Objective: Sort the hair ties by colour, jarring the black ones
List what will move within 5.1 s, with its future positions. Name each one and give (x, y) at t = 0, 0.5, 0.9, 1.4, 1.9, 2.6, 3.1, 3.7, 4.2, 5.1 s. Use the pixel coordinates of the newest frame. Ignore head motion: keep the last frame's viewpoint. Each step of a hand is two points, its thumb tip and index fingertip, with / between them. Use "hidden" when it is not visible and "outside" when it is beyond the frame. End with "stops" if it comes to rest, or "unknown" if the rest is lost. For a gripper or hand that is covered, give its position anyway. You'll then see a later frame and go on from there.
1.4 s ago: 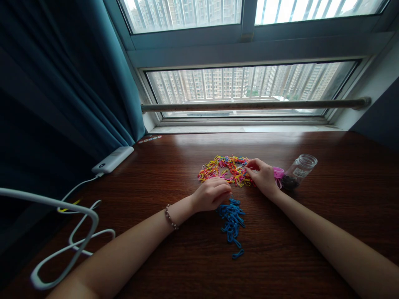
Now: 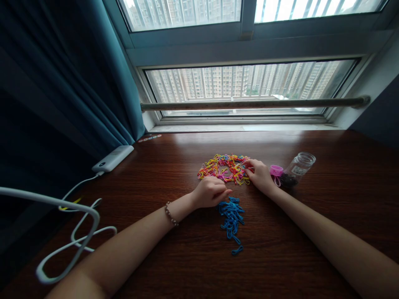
blue hair tie: (246, 167) (218, 198) (215, 214) stops
blue hair tie: hidden hidden hidden hidden hidden hidden (230, 161) (232, 161) (245, 186) hidden
left hand: (229, 193)/(219, 198) (221, 178)/(224, 176) (228, 179)/(235, 178) (234, 173)/(238, 171) (232, 168)/(234, 165) (233, 165)/(231, 165) (231, 164)/(231, 164) (232, 166)/(235, 166) (244, 186)/(243, 188) (216, 161)/(221, 160)
right hand: (248, 169)/(243, 166) (226, 195)/(222, 194) (246, 171)/(243, 168) (247, 167)/(245, 168) (251, 164)/(246, 162) (250, 162)/(247, 162) (245, 170)/(243, 166) (248, 166)/(245, 161) stops

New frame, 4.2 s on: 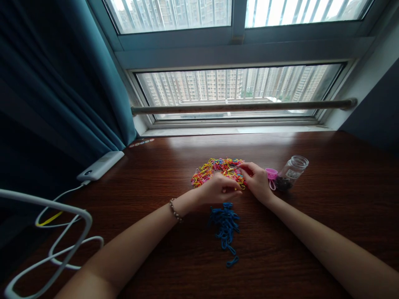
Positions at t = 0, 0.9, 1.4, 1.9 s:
left hand: (239, 192)/(238, 194) (210, 166)/(216, 165) (209, 165)/(214, 163) (206, 165)/(211, 165)

